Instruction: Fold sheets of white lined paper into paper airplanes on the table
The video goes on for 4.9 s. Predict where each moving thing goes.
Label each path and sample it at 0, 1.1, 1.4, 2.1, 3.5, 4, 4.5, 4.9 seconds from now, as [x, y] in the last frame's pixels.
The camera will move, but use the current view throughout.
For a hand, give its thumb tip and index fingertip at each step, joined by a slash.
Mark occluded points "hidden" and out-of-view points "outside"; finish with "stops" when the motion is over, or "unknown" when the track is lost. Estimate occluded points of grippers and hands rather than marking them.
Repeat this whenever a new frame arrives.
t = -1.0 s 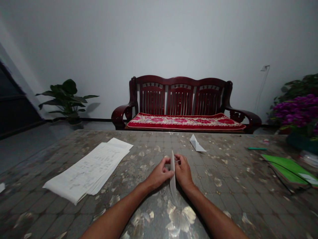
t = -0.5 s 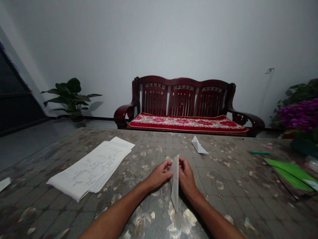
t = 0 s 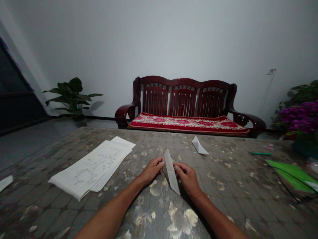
folded white paper: [170, 172] [171, 170] [172, 172] [170, 175] [167, 170] stops
left hand: [167, 161]/[166, 166] [168, 169]/[168, 153] [165, 169]/[170, 156] [159, 173]/[166, 168] [159, 169]/[162, 171] [158, 168]/[159, 171] stops
right hand: [175, 166]/[171, 166] [175, 170]/[169, 165] [176, 168]/[170, 160] [179, 173]/[173, 167] [173, 171]/[172, 171] stops

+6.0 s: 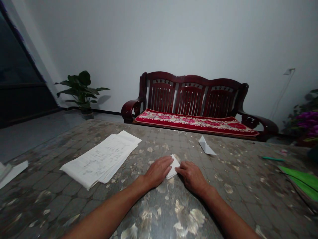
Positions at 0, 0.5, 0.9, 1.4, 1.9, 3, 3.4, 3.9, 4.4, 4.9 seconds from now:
left hand: [169, 167]/[173, 163] [171, 174]/[176, 163] [168, 174]/[172, 162] [171, 174]/[172, 163] [170, 171]/[170, 162] [168, 171]/[173, 165] [168, 172]/[174, 166] [168, 167]/[174, 166] [165, 171]/[173, 164] [164, 165]/[167, 165]
right hand: [178, 172]/[176, 172] [180, 171]/[177, 173] [179, 171]/[178, 173] [179, 170]/[178, 172] [176, 169]/[170, 163] [180, 165]/[173, 158] [179, 161]/[173, 155] [177, 172]/[174, 170] [176, 172]/[174, 170] [179, 168]/[175, 167]

